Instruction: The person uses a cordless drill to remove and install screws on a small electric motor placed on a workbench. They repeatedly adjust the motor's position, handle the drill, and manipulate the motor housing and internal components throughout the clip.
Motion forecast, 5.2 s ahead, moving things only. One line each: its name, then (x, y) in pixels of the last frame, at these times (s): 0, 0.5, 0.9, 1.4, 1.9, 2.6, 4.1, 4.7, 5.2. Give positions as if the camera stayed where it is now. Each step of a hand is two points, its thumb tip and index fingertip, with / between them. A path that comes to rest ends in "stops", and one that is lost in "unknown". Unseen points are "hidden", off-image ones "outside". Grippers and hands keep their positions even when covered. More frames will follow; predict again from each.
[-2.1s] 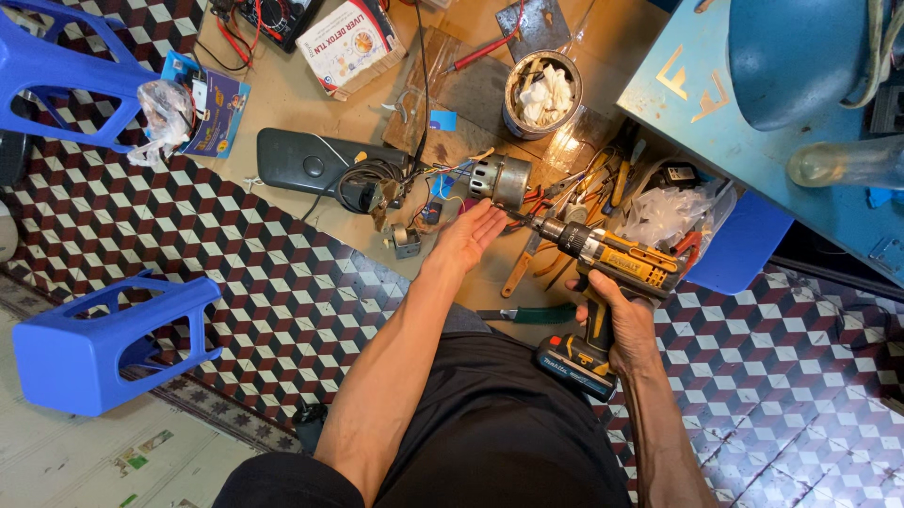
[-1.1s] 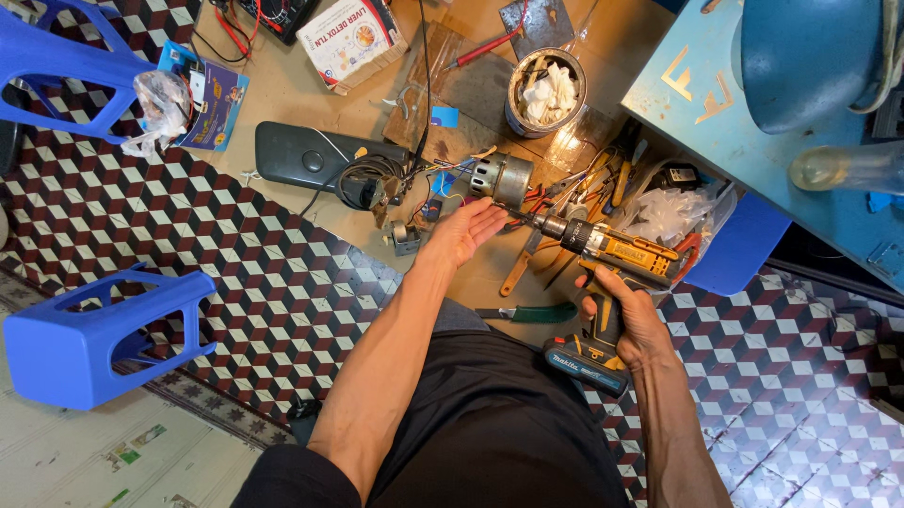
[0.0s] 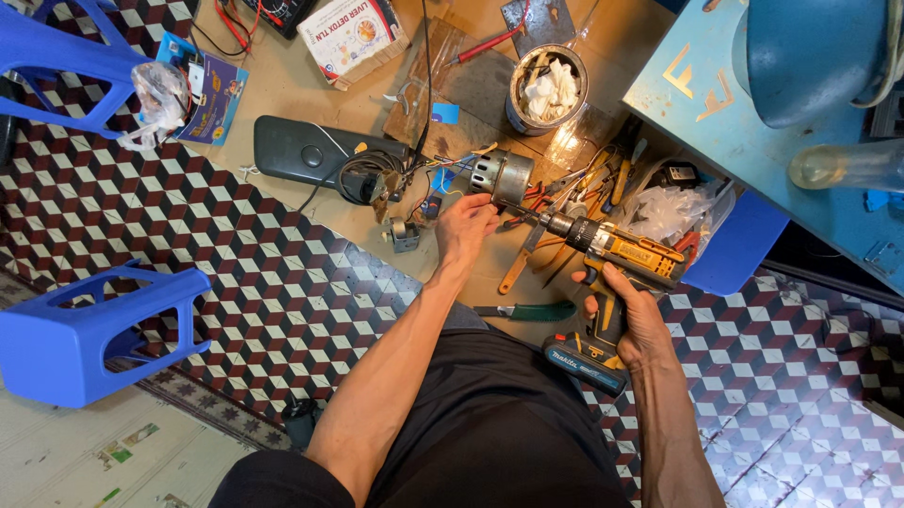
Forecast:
yellow and black cordless drill: (617, 267) (626, 276) (628, 290) (628, 299) (625, 304) (629, 254) (627, 233) (630, 234) (632, 228)
left hand: (493, 204)/(490, 195) (458, 232)/(455, 230) (481, 248)/(479, 241) (502, 236)/(500, 231) (490, 213)/(491, 207) (504, 180)/(490, 159) (495, 169)/(498, 162) stops
right hand: (608, 267)/(595, 263) (616, 280)/(604, 274) (615, 294)/(607, 284) (618, 305)/(609, 296) (613, 311)/(606, 302) (620, 256)/(607, 242) (617, 236)/(599, 231) (620, 237)/(601, 232) (624, 226)/(606, 225)

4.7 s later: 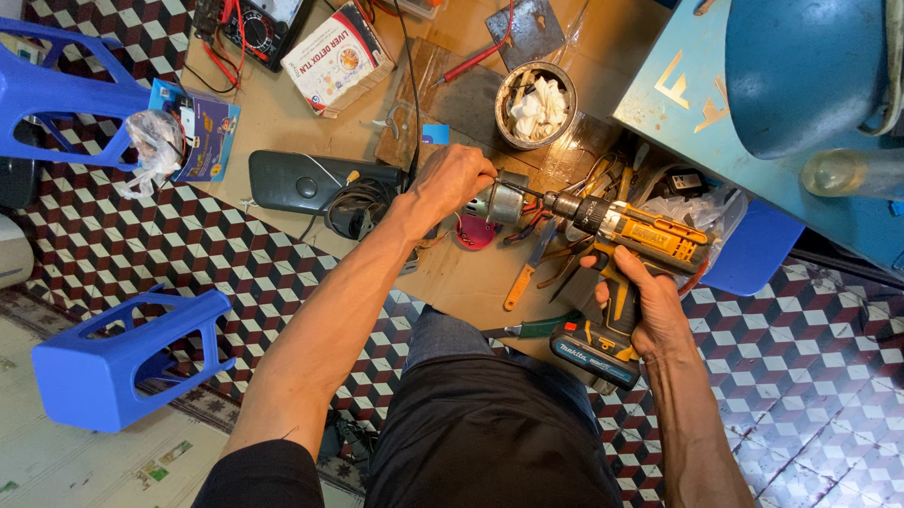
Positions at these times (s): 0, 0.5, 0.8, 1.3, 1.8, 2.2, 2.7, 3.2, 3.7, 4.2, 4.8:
yellow and black cordless drill: (633, 247) (635, 240) (637, 232) (636, 235) (635, 245) (658, 312) (629, 336) (603, 317) (614, 326) stops
left hand: (491, 182)/(493, 175) (491, 184)/(495, 176) (489, 182)/(495, 177) (490, 179)/(492, 174) (490, 166)/(487, 166) (489, 165)/(480, 169) (502, 188)/(500, 181) (489, 181)/(492, 178) (546, 284)/(547, 273) (521, 244)/(526, 232) (482, 164)/(478, 169)
right hand: (622, 251)/(603, 244) (626, 238)/(608, 236) (630, 235)/(614, 234) (630, 233)/(613, 233) (629, 245)/(611, 241) (648, 322)/(635, 303) (617, 339)/(603, 334) (585, 326)/(600, 329) (570, 282)/(552, 272) (540, 242)/(533, 234) (554, 230)/(547, 227)

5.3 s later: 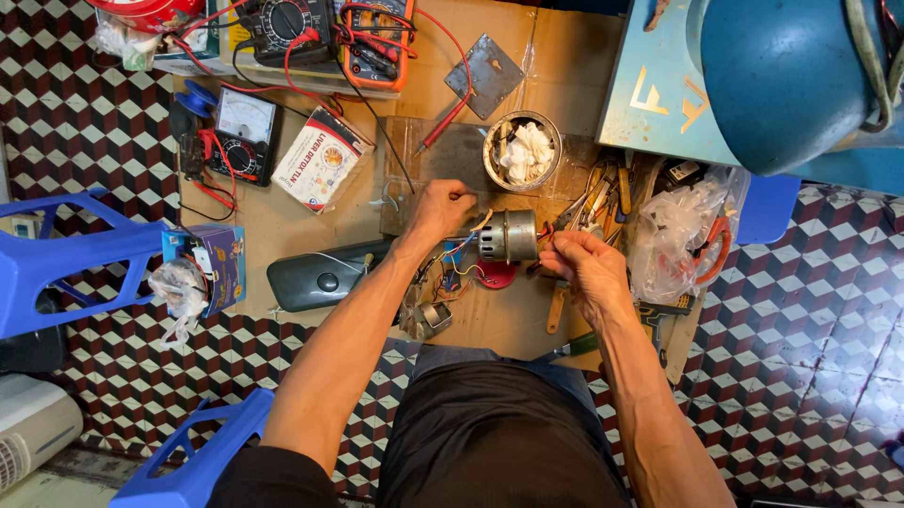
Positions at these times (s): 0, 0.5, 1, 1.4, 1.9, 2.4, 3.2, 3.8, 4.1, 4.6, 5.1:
left hand: (476, 197)/(473, 194) (531, 240)/(525, 231) (488, 250)/(483, 200) (492, 269)/(506, 225) (495, 262)/(509, 197) (481, 252)/(520, 204) (525, 254)/(527, 234) (530, 314)/(527, 301) (537, 327)/(533, 317) (508, 260)/(507, 254) (497, 232)/(493, 222)
right hand: (561, 238)/(556, 237) (546, 223)/(540, 223) (555, 263)/(550, 263) (534, 262)/(526, 261) (523, 251)/(516, 251) (541, 257)/(535, 258) (551, 244)/(544, 240) (541, 276)/(535, 270) (553, 305)/(544, 294) (565, 298)/(562, 290) (554, 242)/(552, 235)

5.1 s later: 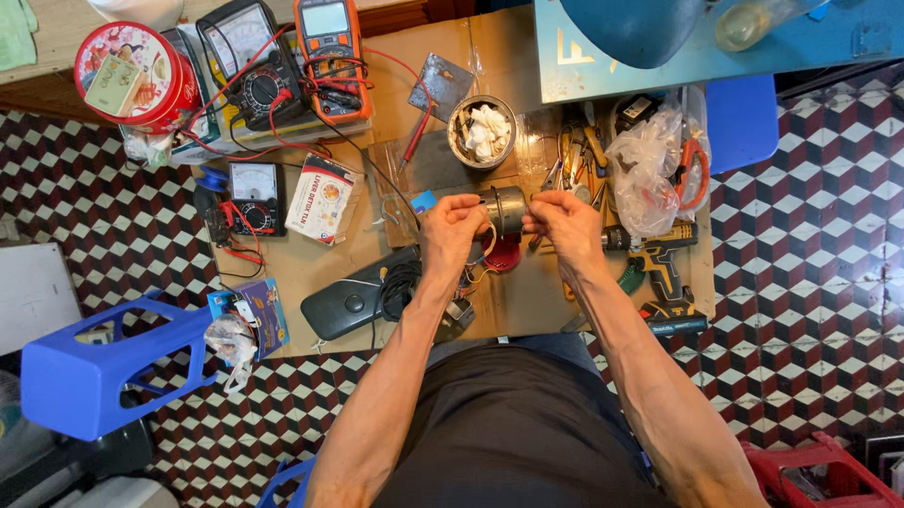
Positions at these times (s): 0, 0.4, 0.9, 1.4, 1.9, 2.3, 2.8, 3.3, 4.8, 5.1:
left hand: (481, 209)/(476, 202) (482, 193)/(481, 192) (485, 202)/(472, 195) (488, 203)/(474, 196) (490, 212)/(473, 199) (489, 208)/(469, 195) (491, 217)/(470, 196) (489, 217)/(468, 196) (498, 205)/(478, 188) (500, 203)/(480, 184)
right hand: (536, 203)/(533, 199) (506, 189)/(508, 189) (499, 198)/(498, 197) (498, 201)/(496, 200) (500, 202)/(498, 202) (499, 201)/(497, 201) (501, 199)/(498, 202) (501, 206)/(499, 202) (663, 279)/(667, 270) (655, 293)/(679, 266)

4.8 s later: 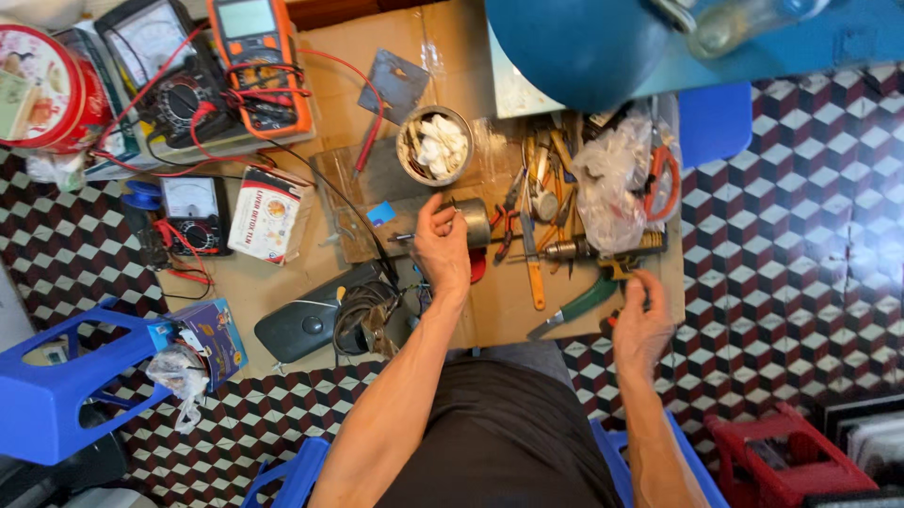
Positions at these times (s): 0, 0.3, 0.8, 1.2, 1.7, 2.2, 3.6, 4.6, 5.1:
yellow and black cordless drill: (619, 258) (623, 256) (627, 273) (652, 292) (625, 253) (594, 265) (588, 266) (580, 260) (577, 258)
right hand: (634, 284)/(638, 273) (627, 293)/(651, 264) (612, 305)/(613, 298) (641, 320)/(642, 281) (610, 273)/(601, 241) (582, 278)/(570, 257) (575, 280)/(561, 262) (570, 269)/(555, 263) (566, 269)/(548, 258)

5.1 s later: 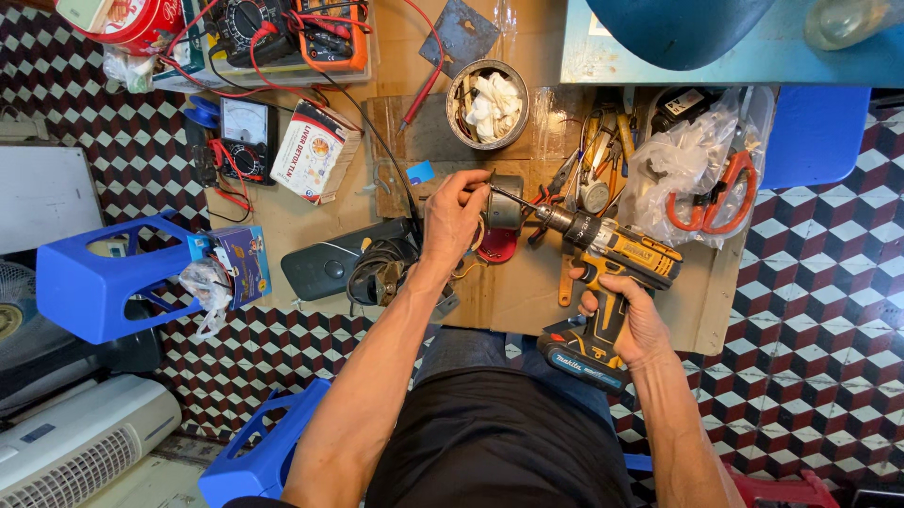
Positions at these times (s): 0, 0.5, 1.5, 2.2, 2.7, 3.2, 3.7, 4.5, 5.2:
yellow and black cordless drill: (620, 267) (625, 258) (645, 242) (631, 263) (653, 223) (652, 215) (649, 213) (642, 212) (650, 212)
left hand: (488, 186)/(487, 173) (485, 186)/(486, 180) (492, 183)/(485, 185) (499, 207)/(488, 188) (498, 202)/(490, 184) (484, 189)/(484, 181) stops
right hand: (605, 277)/(588, 260) (616, 267)/(594, 254) (629, 248)/(610, 241) (615, 265)/(599, 253) (639, 233)/(622, 222) (641, 224)/(619, 215) stops

